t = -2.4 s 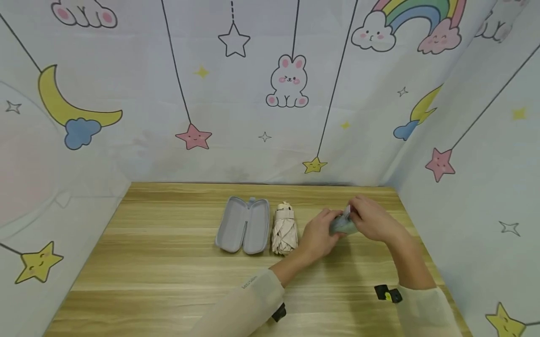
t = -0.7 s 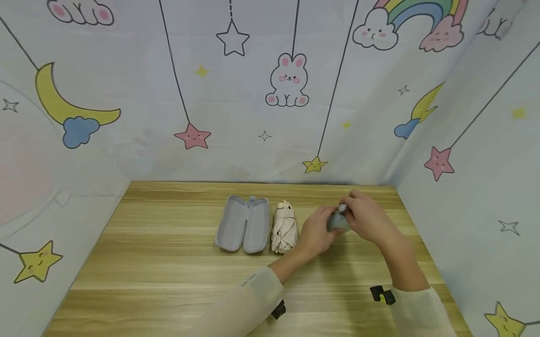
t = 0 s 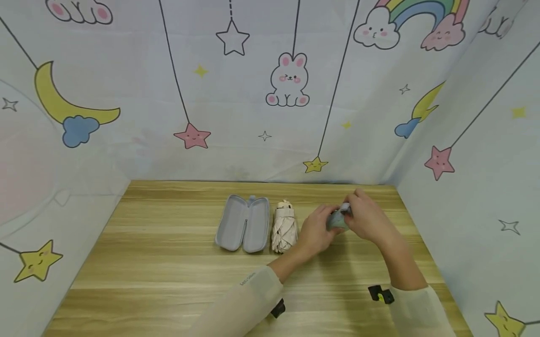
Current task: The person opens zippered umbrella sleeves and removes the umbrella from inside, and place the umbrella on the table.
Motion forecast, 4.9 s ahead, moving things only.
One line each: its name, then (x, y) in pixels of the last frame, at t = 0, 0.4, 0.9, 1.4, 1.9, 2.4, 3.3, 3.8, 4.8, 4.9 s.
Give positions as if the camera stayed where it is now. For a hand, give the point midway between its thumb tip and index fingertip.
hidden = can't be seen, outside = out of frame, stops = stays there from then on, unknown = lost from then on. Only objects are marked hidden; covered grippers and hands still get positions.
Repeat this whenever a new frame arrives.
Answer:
right hand: (339, 210) (338, 211) (339, 210) (344, 209) (346, 204) (346, 205) (341, 204) (342, 202) (347, 202) (347, 202)

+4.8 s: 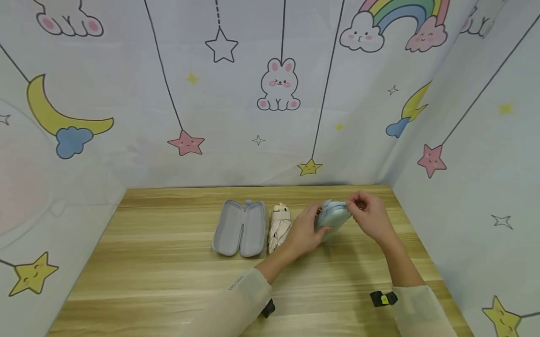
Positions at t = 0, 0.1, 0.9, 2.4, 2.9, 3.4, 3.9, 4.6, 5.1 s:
mint green zippered umbrella case: (332, 219) (332, 219) (331, 219) (329, 220) (328, 220) (326, 219) (325, 219) (326, 224) (326, 228)

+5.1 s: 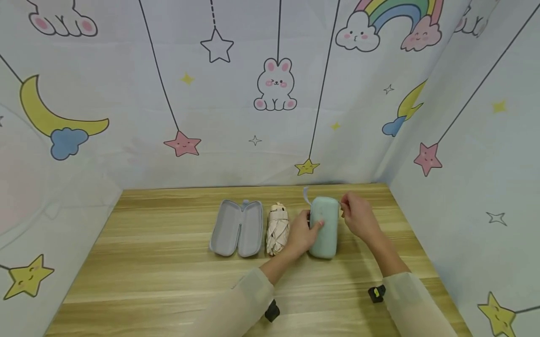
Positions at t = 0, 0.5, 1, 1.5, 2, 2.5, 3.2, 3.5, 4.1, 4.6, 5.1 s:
left hand: (312, 215) (310, 219) (310, 222) (312, 225) (325, 236) stops
right hand: (335, 204) (333, 207) (331, 208) (328, 211) (327, 212) (328, 213) (330, 216) (330, 218) (330, 219) stops

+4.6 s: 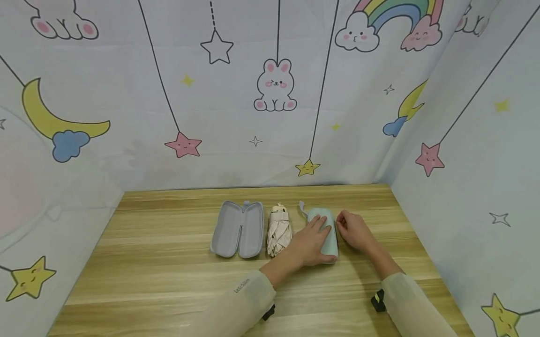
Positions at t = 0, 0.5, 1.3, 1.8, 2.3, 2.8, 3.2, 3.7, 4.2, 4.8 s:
right hand: (331, 221) (332, 223) (333, 225) (333, 225) (334, 227) (334, 228) (334, 230) (334, 231) stops

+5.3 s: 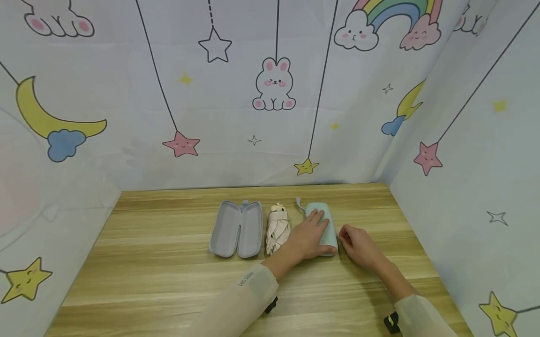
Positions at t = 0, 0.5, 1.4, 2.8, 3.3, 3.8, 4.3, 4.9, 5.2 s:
right hand: (334, 237) (334, 239) (336, 243) (336, 249) (336, 251) (335, 253) (333, 255) (338, 251) (344, 247)

